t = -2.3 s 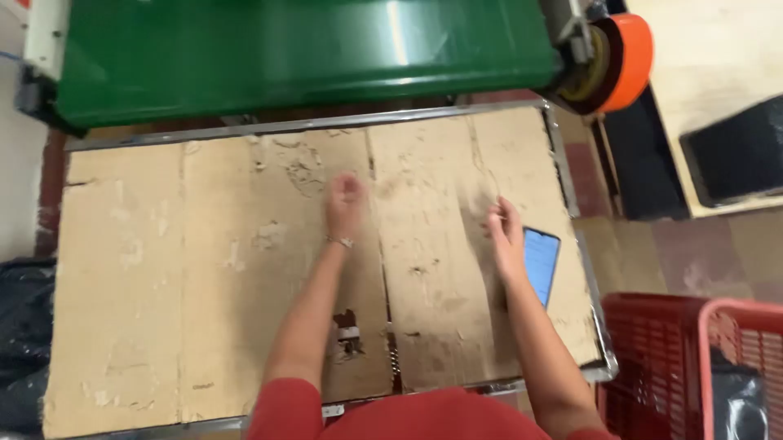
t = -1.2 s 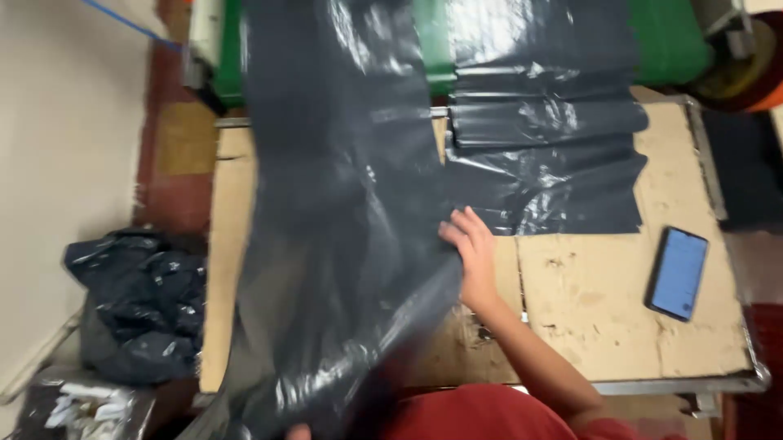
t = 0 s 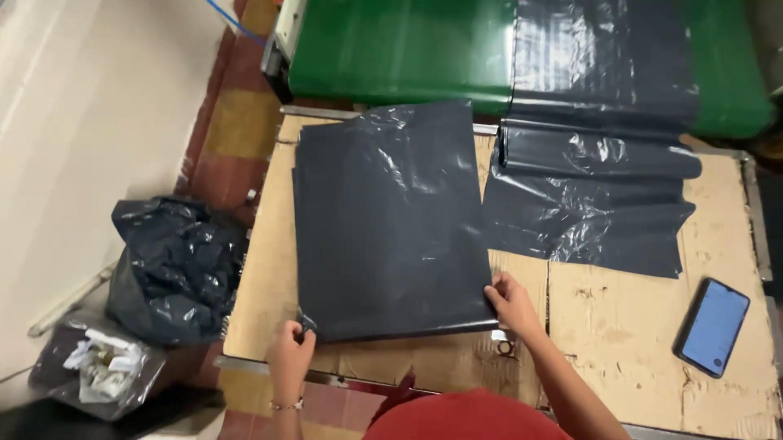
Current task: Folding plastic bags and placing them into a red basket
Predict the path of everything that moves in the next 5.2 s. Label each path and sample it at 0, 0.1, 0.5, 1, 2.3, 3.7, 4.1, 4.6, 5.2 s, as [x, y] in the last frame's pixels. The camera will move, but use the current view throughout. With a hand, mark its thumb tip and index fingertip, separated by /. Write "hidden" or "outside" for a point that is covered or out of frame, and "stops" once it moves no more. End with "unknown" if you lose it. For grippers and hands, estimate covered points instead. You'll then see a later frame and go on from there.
black plastic bag: [391, 226] [392, 229] [392, 227] [390, 234] [394, 289] [414, 319] [434, 307] [363, 304] [354, 299]
black plastic bag: [597, 141] [597, 141] [597, 141] [597, 141] [597, 141] [597, 141] [597, 141] [597, 141] [639, 193]
left hand: [309, 334]/[302, 335] [313, 335]/[296, 333] [439, 252]/[420, 217] [430, 255]/[411, 222] [291, 269]/[287, 267] [391, 403]/[386, 392] [381, 287]/[375, 291] [365, 267]/[355, 246] [566, 292]/[570, 264]
right hand: [488, 287]/[494, 291] [487, 266]/[492, 262] [447, 169]/[469, 159] [438, 165]/[461, 144] [469, 315]/[469, 288] [387, 408]/[381, 393] [469, 350]/[455, 351] [608, 316]/[610, 312] [685, 225]/[715, 212]

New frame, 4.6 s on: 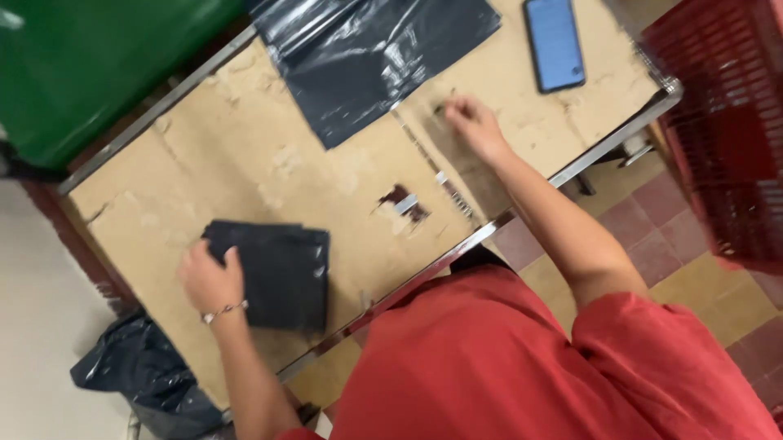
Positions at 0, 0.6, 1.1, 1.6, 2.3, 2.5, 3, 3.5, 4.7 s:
black plastic bag: [367, 51] [336, 18] [352, 30] [384, 104] [412, 122] [382, 104] [379, 111] [376, 107] [399, 135]
left hand: [232, 250]/[205, 243] [402, 120]/[386, 93] [413, 102]/[415, 97] [342, 193]/[327, 197] [311, 259]/[332, 227] [273, 91]/[247, 72] [279, 89]/[240, 64] [395, 70]/[381, 51] [384, 213]/[379, 221]
right hand: [442, 110]/[445, 104] outside outside [509, 136]/[498, 124] [606, 9]/[601, 1] outside outside outside [439, 188]/[411, 164]

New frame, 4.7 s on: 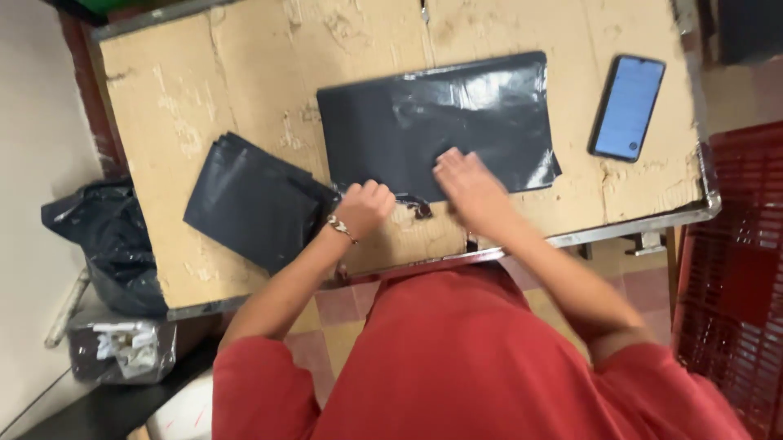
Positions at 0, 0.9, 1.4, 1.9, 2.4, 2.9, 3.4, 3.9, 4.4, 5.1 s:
black plastic bag: [438, 131] [511, 143] [539, 163] [264, 201] [256, 198] [276, 228] outside outside outside outside
left hand: [390, 202]/[383, 207] [466, 117]/[444, 115] [437, 205]/[419, 190] [218, 177]/[198, 180] [234, 175]/[197, 152] [256, 203]/[245, 182] outside [782, 216]/[756, 204] [776, 214]/[756, 202] outside
right hand: [451, 202]/[436, 169] [543, 195]/[524, 197] [509, 187]/[507, 171] [303, 220]/[306, 220] [270, 291]/[243, 270] [287, 228]/[300, 164] outside outside outside [766, 236]/outside

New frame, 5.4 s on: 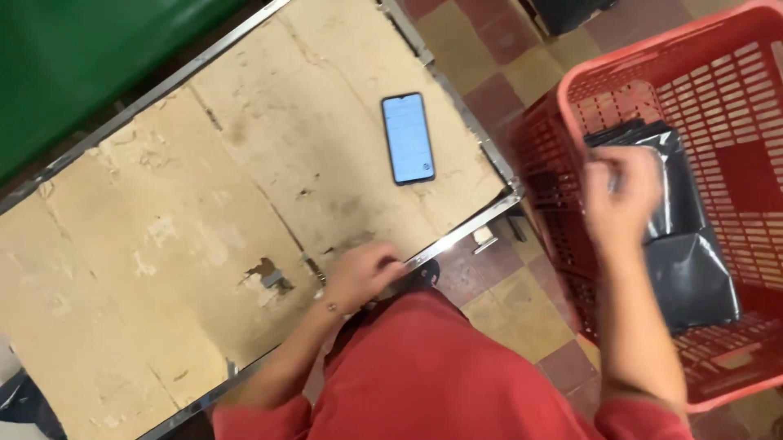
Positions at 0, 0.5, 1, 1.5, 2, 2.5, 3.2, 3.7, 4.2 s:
black plastic bag: hidden hidden hidden [64, 139] [64, 139] [117, 135] [123, 167] [171, 162] [180, 177]
black plastic bag: hidden hidden hidden [130, 11] [219, 108] [202, 86] stops
left hand: [403, 263]/[396, 270] [230, 293]/[235, 292] [94, 199]/[113, 200] [24, 185]/[77, 169] [90, 241]/[107, 236] [156, 344]/[163, 339] [136, 308]/[146, 289] [122, 302]/[134, 295] [251, 322]/[252, 310]
right hand: [600, 163]/[597, 159] [426, 145]/[412, 134] [281, 180]/[274, 174] [224, 50]/[225, 61] [276, 161]/[285, 165] [141, 142]/[167, 119] [72, 242]/[92, 247] [183, 216]/[199, 209] [144, 284]/[168, 267]

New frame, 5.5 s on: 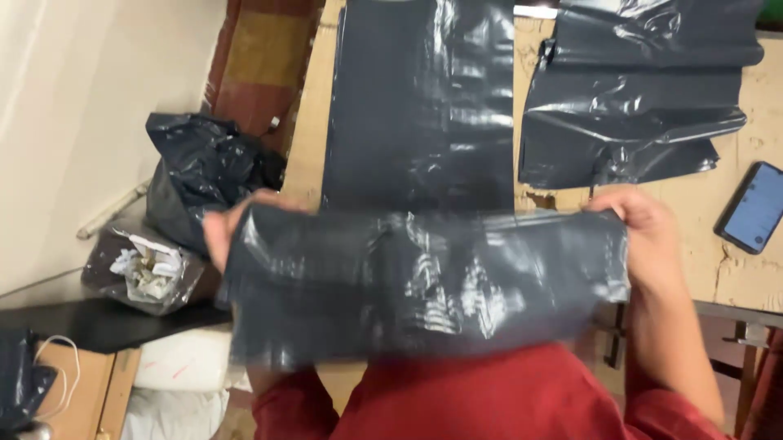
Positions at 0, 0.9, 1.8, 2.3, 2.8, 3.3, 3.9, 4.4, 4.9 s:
black plastic bag: [422, 232] [414, 126] [430, 155] [418, 157] [415, 161] [420, 178] [434, 192] [393, 181] [393, 181]
black plastic bag: [636, 86] [636, 86] [636, 86] [636, 86] [636, 86] [636, 86] [636, 86] [657, 88] [735, 107]
left hand: [234, 215]/[271, 206] [355, 87]/[331, 58] [366, 95]/[365, 90] [336, 179]/[317, 142] [319, 205]/[332, 202] [369, 257]/[359, 255] [385, 167]/[376, 166] [574, 176]/[587, 134] [600, 197]/[606, 195]
right hand: [587, 219]/[591, 210] [489, 54]/[515, 38] [500, 125]/[517, 117] [517, 162]/[501, 152] [501, 208]/[495, 201] [393, 247]/[384, 215] [479, 227]/[465, 236] [742, 134]/[760, 133] outside

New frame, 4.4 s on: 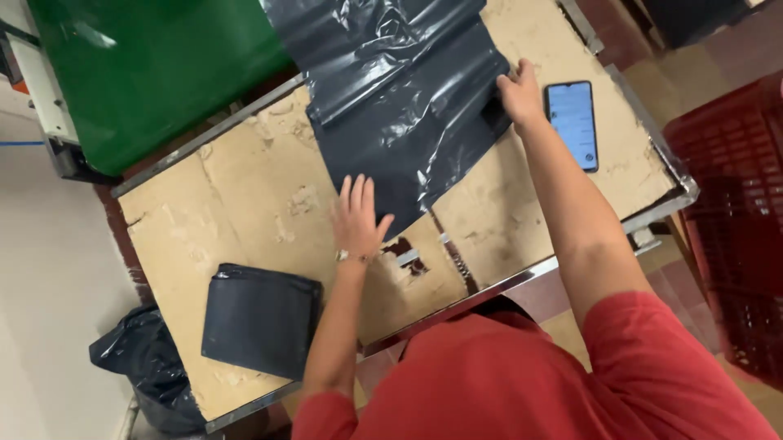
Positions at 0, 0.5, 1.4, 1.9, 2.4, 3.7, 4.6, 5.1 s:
black plastic bag: [398, 98] [426, 121] [392, 137] [392, 134] [385, 132] [452, 208] [490, 182] [285, 297]
left hand: [390, 215]/[370, 180] [392, 252]/[396, 246] [313, 167]/[312, 175] [335, 191]/[325, 198] [407, 143]/[394, 126] [460, 243]/[453, 242] [447, 167]/[423, 163] [227, 326]/[207, 332]
right hand: [500, 76]/[518, 58] [566, 129]/[536, 135] [442, 72]/[450, 60] [433, 68]/[457, 35] [401, 21]/[406, 16] [464, 285]/[446, 271] [539, 217]/[543, 226] [352, 293]/[362, 289]

